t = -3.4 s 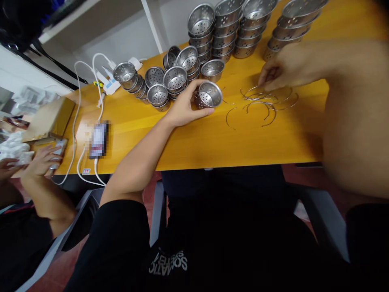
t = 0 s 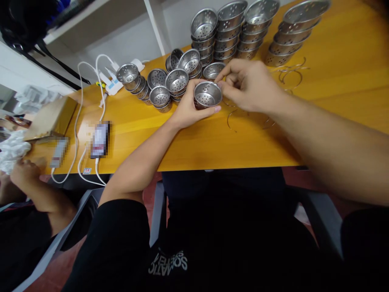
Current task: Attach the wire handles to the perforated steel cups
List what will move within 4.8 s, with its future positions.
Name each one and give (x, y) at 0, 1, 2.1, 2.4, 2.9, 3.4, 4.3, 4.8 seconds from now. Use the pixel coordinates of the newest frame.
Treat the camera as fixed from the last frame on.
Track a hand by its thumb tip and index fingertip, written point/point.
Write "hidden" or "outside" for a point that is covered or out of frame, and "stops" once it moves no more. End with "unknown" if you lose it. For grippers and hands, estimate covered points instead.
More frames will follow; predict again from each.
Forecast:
perforated steel cup: (207, 96) (204, 95) (205, 93) (204, 92) (204, 92) (197, 84) hidden hidden
curved wire handle: (211, 84) (209, 95) (206, 93) (207, 91) (203, 93) (198, 85) hidden hidden
left hand: (214, 111)/(207, 77) (212, 108)/(208, 81) (214, 107)/(207, 73) (212, 106)/(203, 71) (214, 108)/(207, 71) (209, 102)/(197, 63) unknown
right hand: (216, 84)/(217, 86) (223, 100)/(217, 86) (215, 98)/(213, 83) (219, 93)/(212, 90) (215, 112)/(205, 99) (230, 73)/(221, 64) (232, 80)/(229, 64) (230, 81)/(226, 69)

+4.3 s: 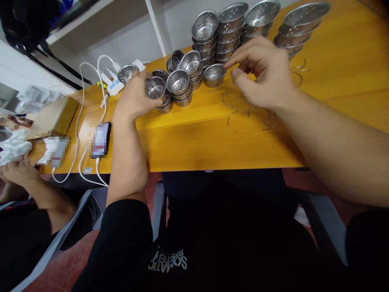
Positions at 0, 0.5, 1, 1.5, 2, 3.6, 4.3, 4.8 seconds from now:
perforated steel cup: (299, 30) (299, 30) (299, 30) (299, 30) (299, 30) (246, 63) (208, 94) (208, 94)
perforated steel cup: (306, 15) (306, 15) (306, 15) (306, 15) hidden (247, 48) (250, 64) (250, 69)
right hand: (233, 81)/(231, 65) (231, 82)/(227, 71) (233, 78)/(230, 67) (254, 50)/(251, 42) unknown

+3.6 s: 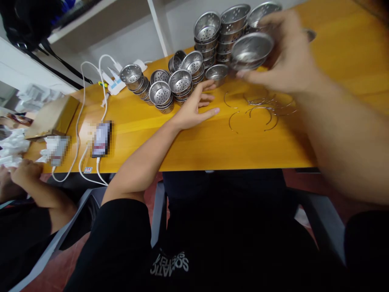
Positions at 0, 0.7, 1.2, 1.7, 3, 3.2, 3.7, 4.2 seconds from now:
perforated steel cup: (249, 64) (210, 94) (210, 94) (209, 94) (208, 95) (209, 95) stops
perforated steel cup: (252, 49) (252, 65) (252, 70) (253, 65) stops
curved wire handle: hidden hidden hidden (260, 103) (226, 85) (218, 81) (215, 86) (214, 88)
left hand: (217, 113)/(215, 85) (214, 111)/(209, 83) (214, 110)/(209, 81) (213, 111)/(209, 81) (215, 112)/(208, 77) (216, 111)/(207, 75) (218, 111)/(210, 75) (222, 110)/(211, 82)

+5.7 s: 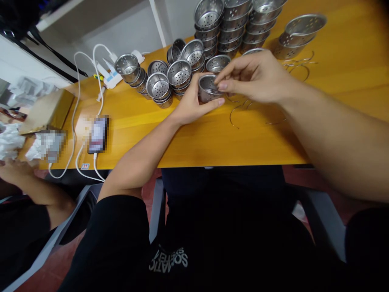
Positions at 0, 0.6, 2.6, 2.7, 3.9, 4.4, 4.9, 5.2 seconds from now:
perforated steel cup: (210, 88) (209, 86) hidden (184, 41) (186, 47) stops
perforated steel cup: (254, 51) (254, 51) (254, 51) (254, 51) (255, 61) (218, 89) (215, 83) (216, 85)
right hand: (224, 90)/(219, 78) (219, 99)/(211, 92) (235, 63)/(229, 57) (234, 62)/(226, 62) (243, 75)/(246, 72) (231, 96)/(221, 92) (266, 78)/(265, 75) (260, 97)/(259, 94)

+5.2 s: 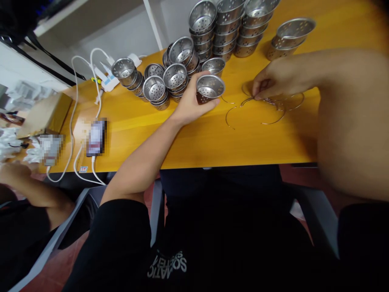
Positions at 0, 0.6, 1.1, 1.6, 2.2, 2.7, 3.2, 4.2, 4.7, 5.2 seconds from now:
perforated steel cup: (210, 88) (209, 88) (210, 89) (211, 90) (212, 90) (209, 90) (209, 88) (208, 87) (207, 86) (210, 76)
curved wire handle: (248, 100) (245, 83) (227, 70) (216, 76) (213, 82) (213, 90) (211, 89) (211, 85) (209, 85) (211, 74)
left hand: (218, 98)/(211, 71) (220, 103)/(211, 69) (220, 101)/(211, 71) (220, 105)/(209, 69) (229, 106)/(211, 75) (222, 101)/(213, 79) (222, 101)/(212, 70) (219, 99)/(208, 68) (218, 98)/(206, 64) (219, 99)/(207, 68)
right hand: (255, 98)/(254, 96) (248, 86)/(247, 79) (225, 70)/(225, 70) (221, 79)/(220, 78) (217, 79)/(215, 77) (229, 93)/(224, 80) (219, 95)/(219, 85) (219, 81)/(213, 76) (219, 93)/(211, 88) (224, 82)/(219, 79)

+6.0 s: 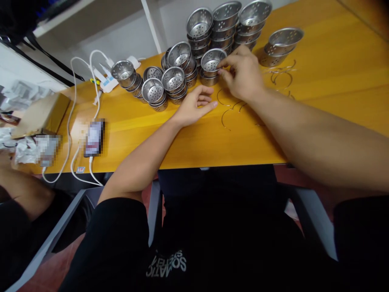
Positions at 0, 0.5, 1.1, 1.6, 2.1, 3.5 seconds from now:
perforated steel cup: (285, 39) (285, 39) (286, 37) (287, 36) (255, 32) (208, 90)
left hand: (215, 106)/(211, 94) (214, 106)/(211, 94) (214, 106)/(213, 96) (214, 107)/(213, 96) (217, 103)/(211, 81) (216, 103)/(210, 76)
right hand: (219, 69)/(214, 67) (237, 64)/(234, 44) unknown

